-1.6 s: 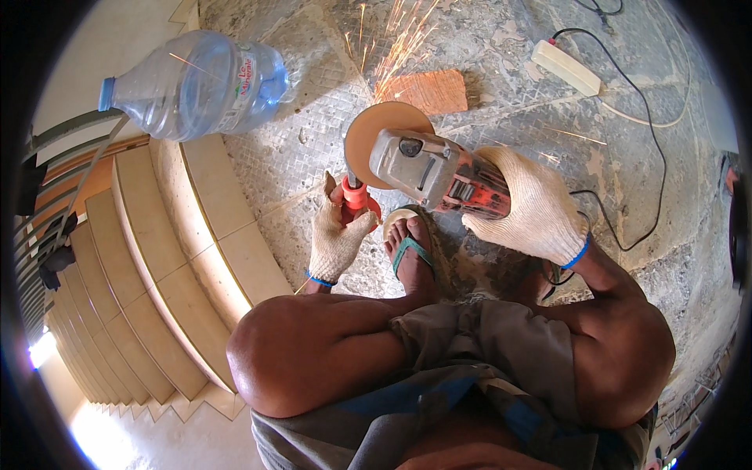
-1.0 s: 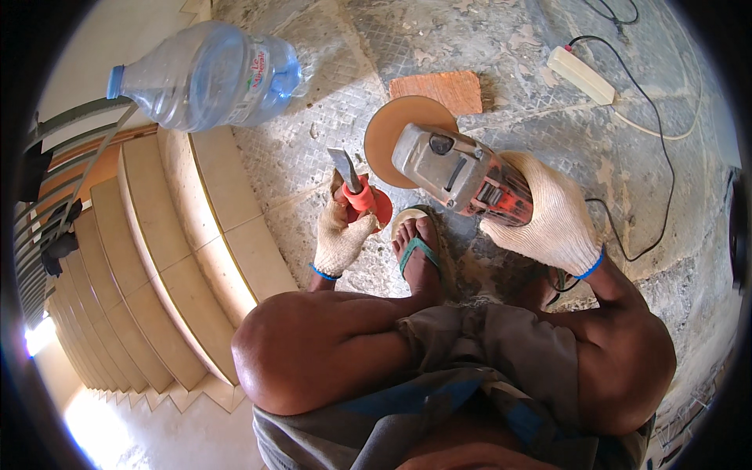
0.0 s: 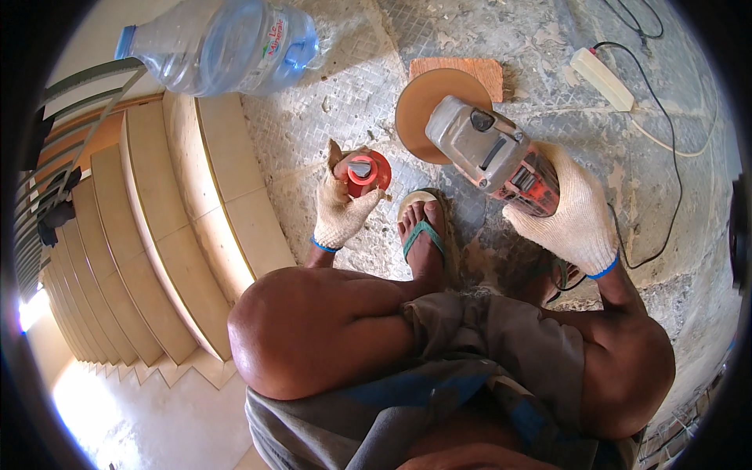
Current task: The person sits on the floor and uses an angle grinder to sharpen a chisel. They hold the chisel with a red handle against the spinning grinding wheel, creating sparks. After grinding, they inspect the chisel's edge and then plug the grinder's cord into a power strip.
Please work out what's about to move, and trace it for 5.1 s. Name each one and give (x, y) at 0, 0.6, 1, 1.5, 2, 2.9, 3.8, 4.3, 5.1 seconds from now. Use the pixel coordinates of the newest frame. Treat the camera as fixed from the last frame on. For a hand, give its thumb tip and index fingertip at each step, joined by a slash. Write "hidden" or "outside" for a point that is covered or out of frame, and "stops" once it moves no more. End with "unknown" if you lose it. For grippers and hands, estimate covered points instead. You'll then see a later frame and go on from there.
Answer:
chisel with red handle: (364, 172) (333, 161) (322, 160) (345, 144) (365, 153) (360, 162) (335, 164) (350, 150) (364, 153)
left hand: (380, 193)/(363, 156) (359, 177)/(333, 144) (349, 172)/(321, 143) (364, 167)/(346, 137) (372, 180)/(356, 144) (379, 183)/(360, 150) (362, 175)/(334, 152) (362, 168)/(346, 141) (376, 178)/(360, 141)

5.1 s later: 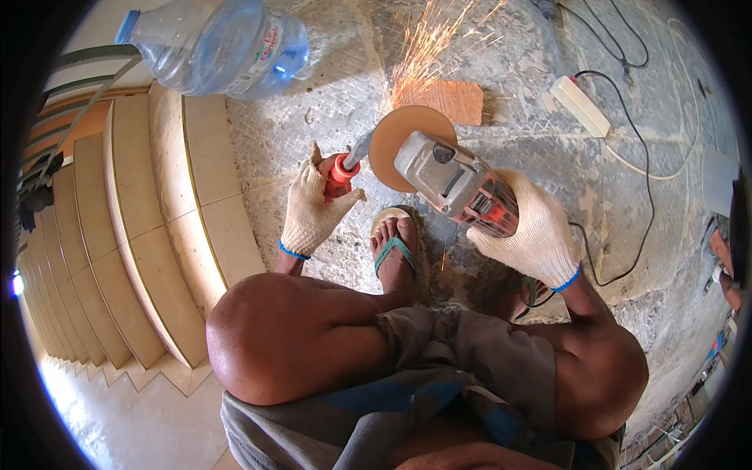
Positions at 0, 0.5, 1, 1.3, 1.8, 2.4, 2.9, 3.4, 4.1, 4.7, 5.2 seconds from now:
red and grey angle grinder: (454, 180) (455, 179) (464, 162) (490, 150) (510, 135) (514, 137) (510, 143) (525, 122) (572, 161) (602, 149) (567, 162)
chisel with red handle: (344, 167) (345, 167) (353, 165) (361, 156) (361, 155) stops
left hand: (353, 192)/(340, 155) (358, 195)/(341, 158) (359, 192)/(350, 165) (367, 176)/(356, 159) (485, 254)/(497, 215) (513, 241)/(525, 221) (503, 245)/(511, 225) (521, 224)/(527, 204) (540, 250)/(550, 232) (397, 170)/(374, 148) (367, 164)/(346, 145)
right hand: (474, 231)/(492, 175) (477, 229)/(495, 174) (476, 216)/(498, 166) (488, 208)/(515, 168) (492, 189)/(515, 158) (549, 161)/(514, 160) (540, 163)/(512, 158) (515, 180)/(532, 154) (600, 211)/(540, 168) (594, 183)/(613, 158) (575, 184)/(590, 158)

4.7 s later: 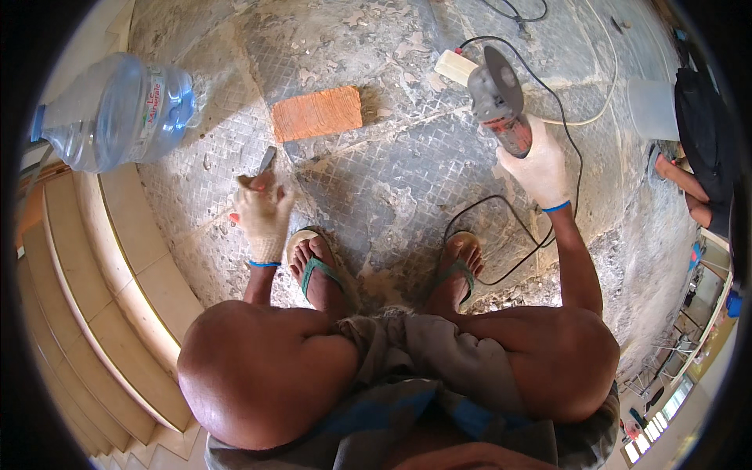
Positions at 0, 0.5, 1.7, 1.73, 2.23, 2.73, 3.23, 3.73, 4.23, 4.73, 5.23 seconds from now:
red and grey angle grinder: (503, 112) (472, 136) (472, 142) stops
chisel with red handle: (256, 182) (255, 185) (209, 227) (208, 229) (205, 265) (197, 274) (206, 263) (217, 257) (225, 254) stops
left hand: (297, 193)/(270, 178) (270, 194)/(247, 181) (240, 224)/(211, 213) (239, 228)/(210, 218) (228, 265)/(208, 251) (215, 278)/(205, 251) (225, 266)/(221, 240) (246, 258)/(229, 240) (169, 292)/(206, 221) (166, 290)/(202, 223) (176, 275)/(206, 220)
right hand: (502, 149)/(517, 117) (485, 155)/(494, 125) (489, 195)/(476, 153) (482, 195)/(462, 153) (260, 247)/(226, 221) (241, 276)/(223, 246) (242, 265)/(246, 247) (245, 261)/(236, 244) stops

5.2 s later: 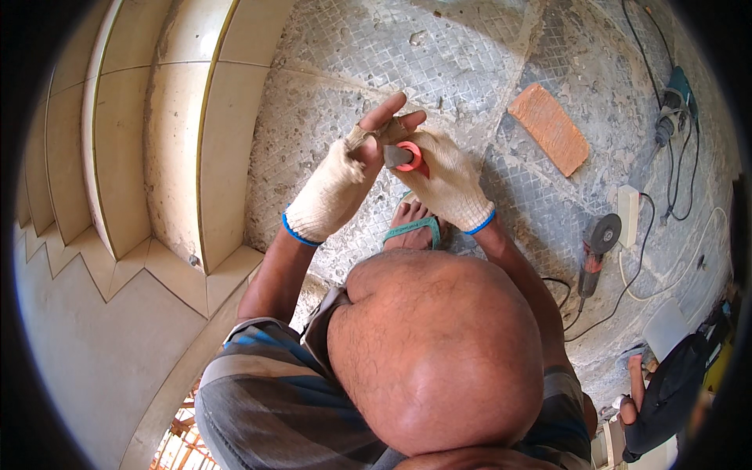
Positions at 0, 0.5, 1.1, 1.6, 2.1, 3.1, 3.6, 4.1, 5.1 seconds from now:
chisel with red handle: (405, 156) (410, 158) (416, 163) (412, 176) (415, 176) (412, 178) (412, 171) (413, 168) (423, 174)
left hand: (365, 140)/(402, 98) (382, 135)/(406, 106) (400, 136)/(426, 116) (395, 136)/(402, 110) (394, 125)/(398, 106) (386, 163)/(412, 141) (389, 187)/(413, 146) (367, 191)/(423, 147) (400, 196)/(425, 164)
right hand: (391, 169)/(399, 144) (394, 175)/(401, 151) (399, 181)/(405, 158) (397, 215)/(387, 204) (403, 222)/(391, 217) (395, 199)/(399, 177) (395, 180)/(402, 158) (402, 172)/(411, 146) (402, 181)/(401, 160)

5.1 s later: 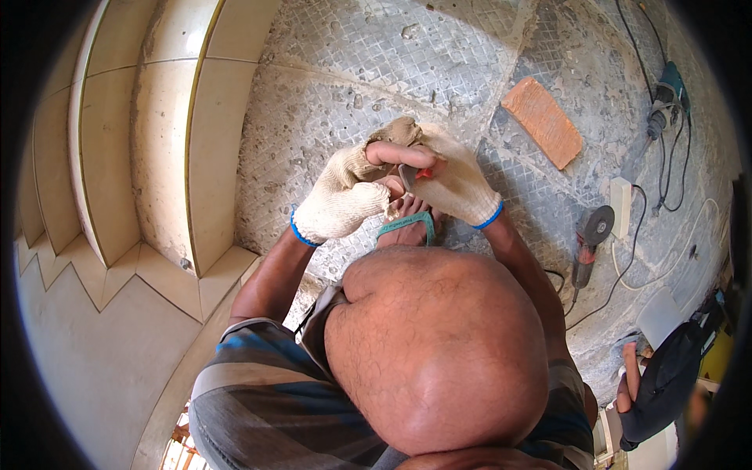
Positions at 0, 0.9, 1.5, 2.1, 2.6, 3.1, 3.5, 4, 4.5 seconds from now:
chisel with red handle: (417, 169) (415, 156) (427, 142) (426, 141) (428, 144) (427, 148) (426, 150) (417, 163) (426, 188)
left hand: (398, 192)/(422, 159) (346, 176)/(384, 99) (328, 153)/(382, 100) (326, 141)/(381, 104) (323, 134)/(377, 105) (323, 131)/(376, 106) (325, 130)/(374, 106) (325, 127)/(357, 136) (396, 133)/(405, 107)
right hand: (397, 176)/(395, 156) (409, 159)/(416, 141) (420, 143)/(434, 131) (422, 143)/(439, 132) (434, 151)/(447, 135) (438, 161)/(453, 148) (426, 162)/(448, 154) (413, 177)/(435, 169) (424, 216)/(401, 227)

